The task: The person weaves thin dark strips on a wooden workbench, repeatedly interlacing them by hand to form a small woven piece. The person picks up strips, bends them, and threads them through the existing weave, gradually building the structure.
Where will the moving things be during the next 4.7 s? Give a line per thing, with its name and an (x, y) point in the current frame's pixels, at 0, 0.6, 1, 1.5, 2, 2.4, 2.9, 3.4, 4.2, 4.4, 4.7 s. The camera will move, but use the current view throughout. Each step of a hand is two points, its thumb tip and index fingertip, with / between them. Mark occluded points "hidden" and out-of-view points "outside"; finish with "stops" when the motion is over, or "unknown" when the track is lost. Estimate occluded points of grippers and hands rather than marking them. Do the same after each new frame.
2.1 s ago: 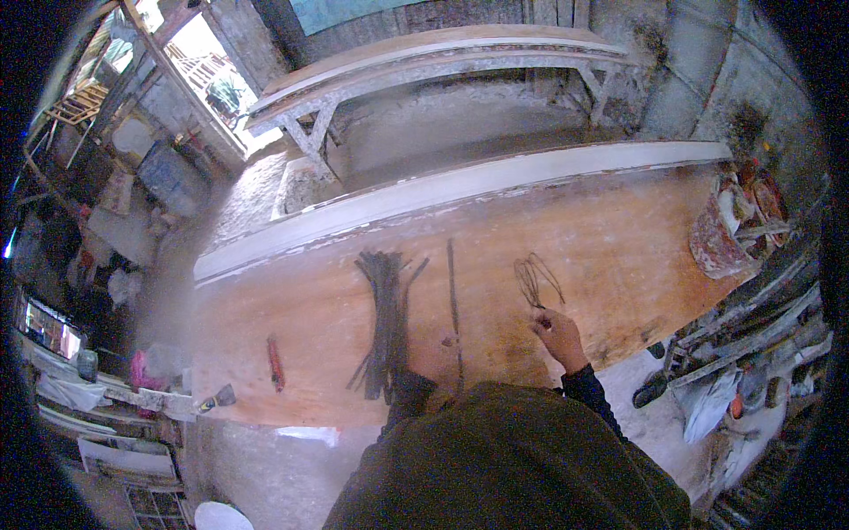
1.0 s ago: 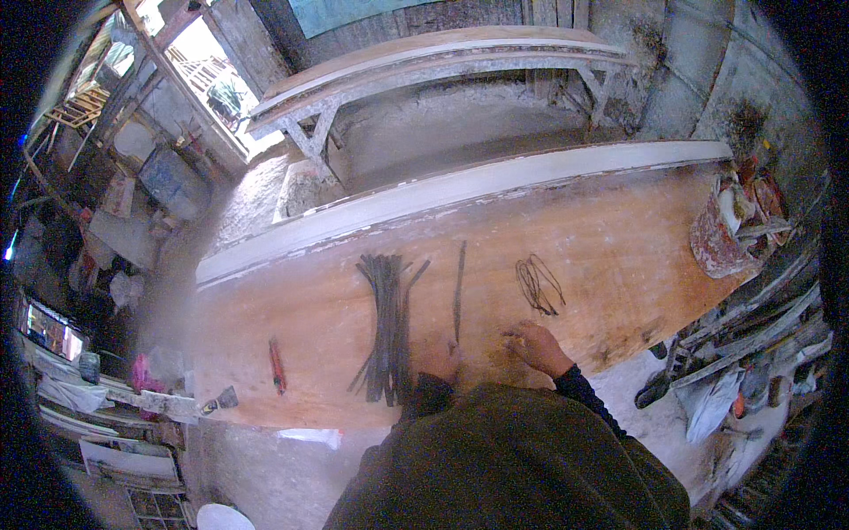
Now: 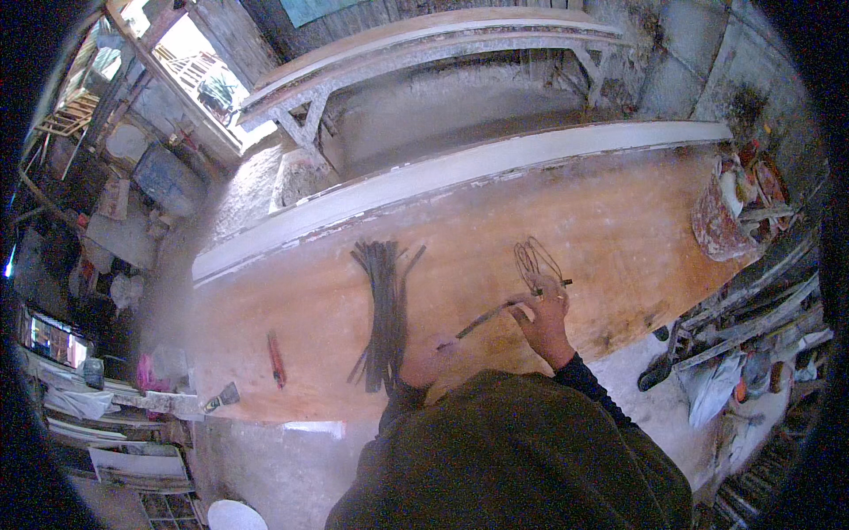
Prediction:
thin dark strip: (497, 310) (481, 341) (479, 333) (488, 316) (452, 288) (452, 301) (449, 304) (442, 309) (435, 334) (431, 326) (437, 312)
left hand: (456, 346)/(456, 343) (462, 350)/(466, 340) (427, 343)/(429, 335) (403, 337)/(404, 329) (460, 333)/(464, 333) (464, 331)/(468, 329) (475, 337)/(478, 333) (463, 331)/(469, 332) (473, 338)/(476, 336) (470, 338)/(474, 334) (461, 340)/(465, 340)
right hand: (511, 313)/(512, 301) (488, 351)/(486, 338) (535, 330)/(538, 325) (571, 298)/(576, 298) (499, 326)/(494, 320) (482, 335)/(480, 329) (484, 336)/(490, 333) (479, 348)/(475, 340) (484, 327)/(484, 332) (480, 336)/(477, 337) (475, 343)/(476, 346)

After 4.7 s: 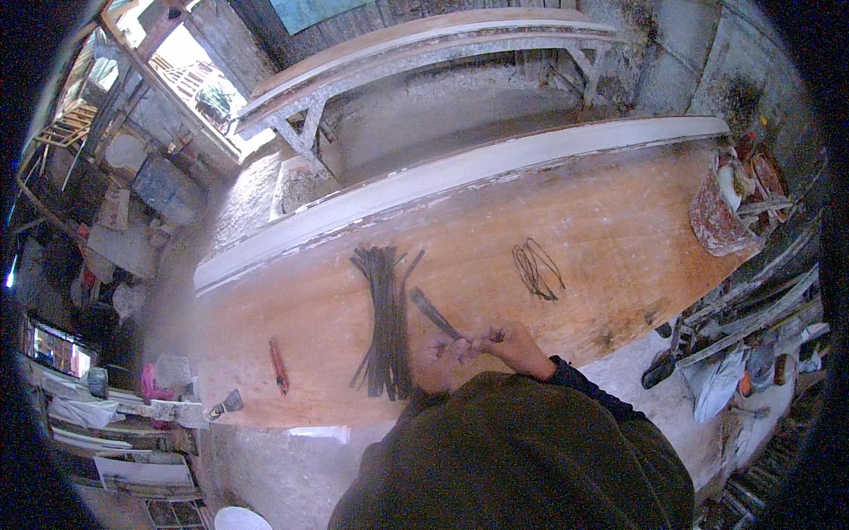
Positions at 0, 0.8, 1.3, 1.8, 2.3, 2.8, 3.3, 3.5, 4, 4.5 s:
thin dark strip: (436, 315) (485, 313) (496, 315) (482, 339) (491, 322) (484, 332) (478, 346) (477, 346) (477, 332) (464, 341)
left hand: (461, 342)/(465, 343) (473, 342)/(474, 344) (471, 348)/(461, 330) (481, 347)/(471, 331) (474, 351)/(471, 349) (475, 346)/(460, 325) (468, 342)/(469, 339) (473, 347)/(475, 342) (466, 347)/(465, 343) (452, 337)/(448, 329)
right hand: (474, 345)/(476, 349) (485, 350)/(485, 346) (484, 350)/(481, 346) (483, 336)/(490, 339) (481, 344)/(478, 336) (478, 348)/(481, 341) (487, 340)/(480, 339) (486, 342)/(481, 341) (479, 346)/(487, 342) (475, 356)/(475, 345)

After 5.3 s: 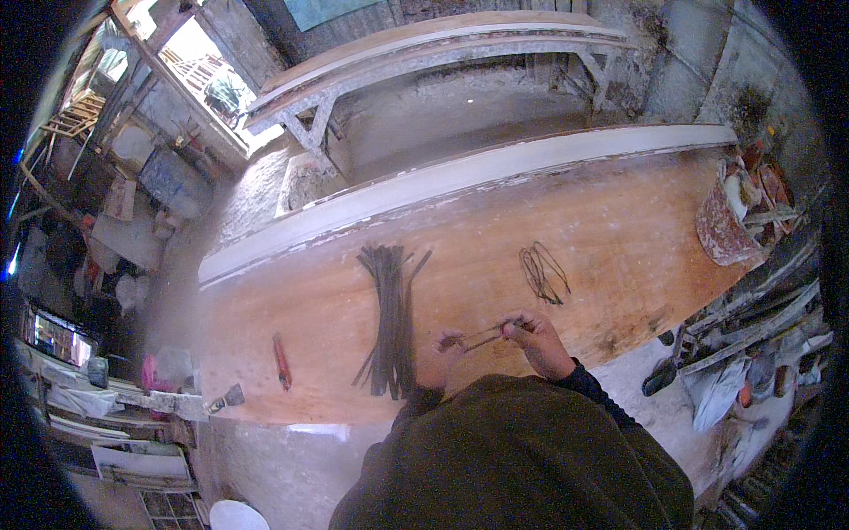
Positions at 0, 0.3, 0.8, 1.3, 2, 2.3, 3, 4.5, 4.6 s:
thin dark strip: (482, 337) (478, 340) (484, 334) (475, 346) (485, 332) (472, 355) (494, 336) (476, 355) (478, 352)
left hand: (466, 348)/(463, 338) (465, 341)/(457, 330) (466, 347)/(462, 344) (460, 338)/(456, 335) (464, 347)/(458, 340) (450, 334)/(441, 329) (478, 359)/(475, 350) (456, 339)/(452, 335) (459, 340)/(456, 336)
right hand: (504, 330)/(500, 325) (501, 344)/(497, 341) (510, 326)/(511, 319) (499, 365)/(497, 359) (510, 330)/(508, 319) (492, 368)/(489, 363) (510, 325)/(512, 320) (493, 375)/(490, 367) (494, 372)/(493, 364)

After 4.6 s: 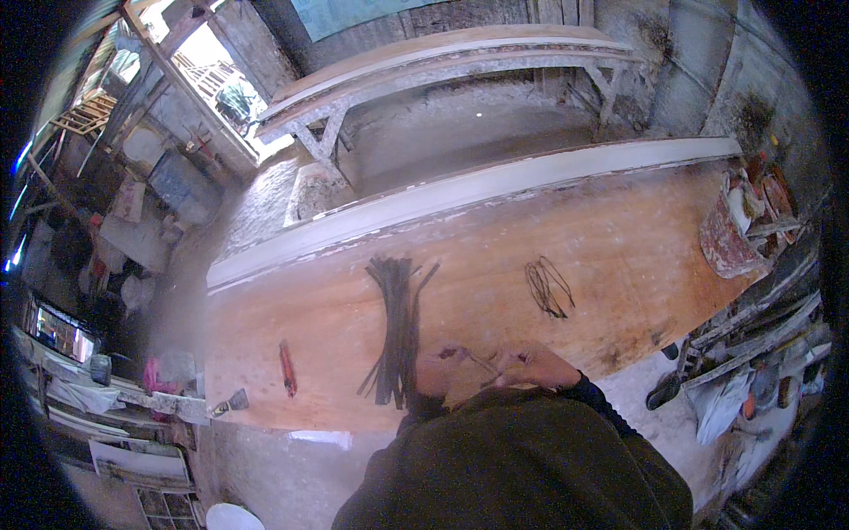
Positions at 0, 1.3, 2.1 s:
thin dark strip: (483, 363) (487, 363) (510, 351)
left hand: (464, 351)/(461, 347) (467, 350)/(466, 352) (506, 391)/(507, 389)
right hand: (498, 383)/(497, 375) (497, 378)/(498, 374) (513, 334)/(515, 327)

